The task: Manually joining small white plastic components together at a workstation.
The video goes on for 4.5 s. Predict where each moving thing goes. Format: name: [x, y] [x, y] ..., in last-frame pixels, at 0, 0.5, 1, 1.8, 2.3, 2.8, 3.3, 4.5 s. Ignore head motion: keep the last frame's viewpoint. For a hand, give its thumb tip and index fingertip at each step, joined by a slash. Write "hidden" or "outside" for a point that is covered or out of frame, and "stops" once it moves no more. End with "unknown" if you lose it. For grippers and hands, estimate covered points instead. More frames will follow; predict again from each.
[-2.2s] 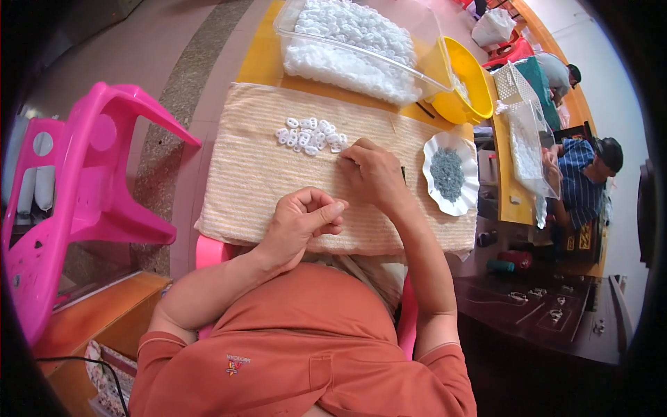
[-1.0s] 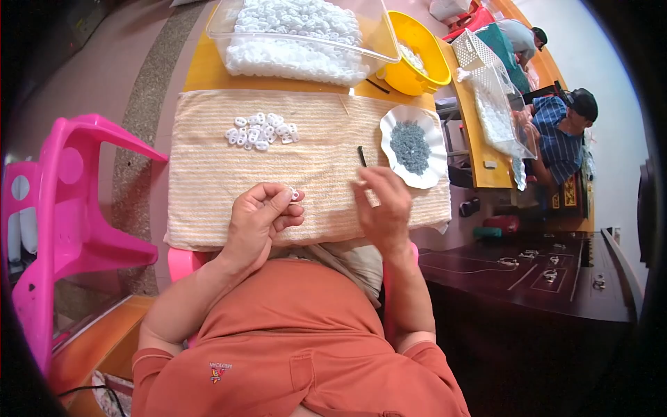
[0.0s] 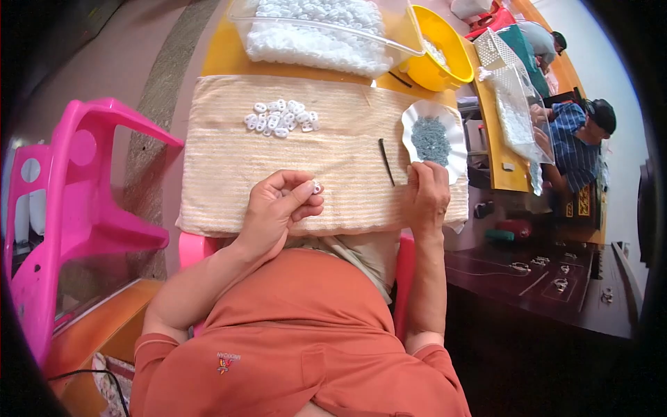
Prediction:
white plastic buckle piece: [316, 188] [320, 191] [322, 192] [322, 193] [323, 194] [323, 193] [322, 195] [333, 188]
right hand: [415, 171]/[415, 166] [346, 192]/[342, 188] [334, 194]/[330, 190] [334, 193]/[330, 190] [334, 193]/[330, 190] [333, 193]/[329, 190] [331, 193]/[326, 194] [337, 192]/[333, 190]

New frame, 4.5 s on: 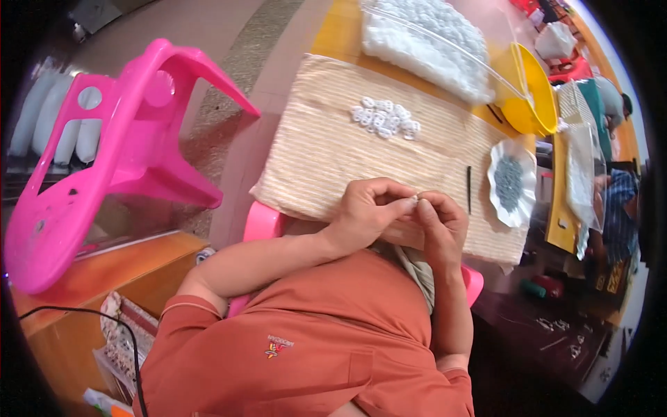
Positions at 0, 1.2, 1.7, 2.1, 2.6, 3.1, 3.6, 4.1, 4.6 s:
white plastic buckle piece: [415, 198] [399, 186] [393, 181] [394, 183] stops
white oval plastic buckle piece: [385, 132] hidden [400, 164] [399, 179] [403, 183] [402, 181] [403, 183] [412, 181] [413, 180]
left hand: [404, 202]/[410, 195] [392, 189]/[396, 179] [386, 182]/[389, 173] [387, 183]/[391, 174] [387, 183]/[390, 175] [387, 184]/[390, 174] [387, 184]/[390, 176] [386, 183]/[389, 175] [389, 187]/[391, 181]
right hand: [415, 203]/[410, 200] [381, 143]/[381, 137] [403, 163]/[398, 163] [400, 186]/[392, 174] [401, 193]/[394, 176] [401, 191]/[399, 185] [402, 192]/[399, 181] [411, 189]/[408, 177] [411, 192]/[409, 179]

